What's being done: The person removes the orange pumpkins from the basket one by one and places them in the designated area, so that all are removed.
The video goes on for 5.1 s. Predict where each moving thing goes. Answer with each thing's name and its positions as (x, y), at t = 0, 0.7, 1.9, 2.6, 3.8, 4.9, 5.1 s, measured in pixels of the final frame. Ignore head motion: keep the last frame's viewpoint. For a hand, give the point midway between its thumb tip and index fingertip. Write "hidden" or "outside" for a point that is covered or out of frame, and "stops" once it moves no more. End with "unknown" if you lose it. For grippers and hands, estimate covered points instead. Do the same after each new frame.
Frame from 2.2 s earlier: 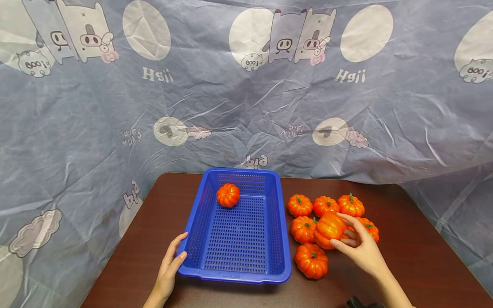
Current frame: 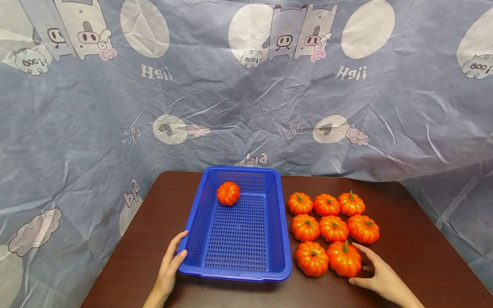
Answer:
orange pumpkin: (228, 193) (228, 193) (228, 193) (228, 193) (227, 193) (231, 180) (235, 173)
right hand: (356, 262) (339, 217) (265, 165) (238, 170) (235, 191) (238, 176) (244, 169)

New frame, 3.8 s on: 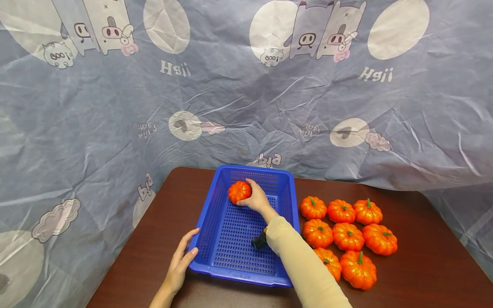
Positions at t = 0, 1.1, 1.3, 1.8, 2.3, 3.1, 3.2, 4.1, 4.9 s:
orange pumpkin: (240, 192) (244, 180) (249, 174) (272, 165) (303, 168) (343, 193) (349, 197) (392, 240) (404, 267)
right hand: (247, 191) (251, 176) (257, 170) (283, 164) (313, 163) (352, 189) (358, 192) (401, 234) (405, 259)

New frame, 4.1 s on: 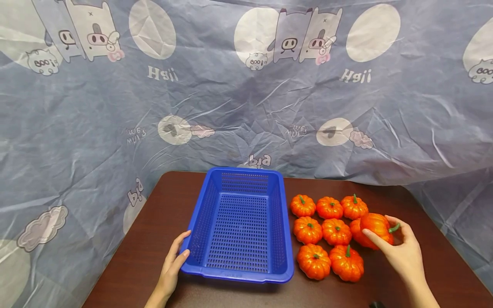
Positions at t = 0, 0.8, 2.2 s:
orange pumpkin: (375, 231) (388, 257) (381, 263)
right hand: (383, 226) (389, 250) (380, 250)

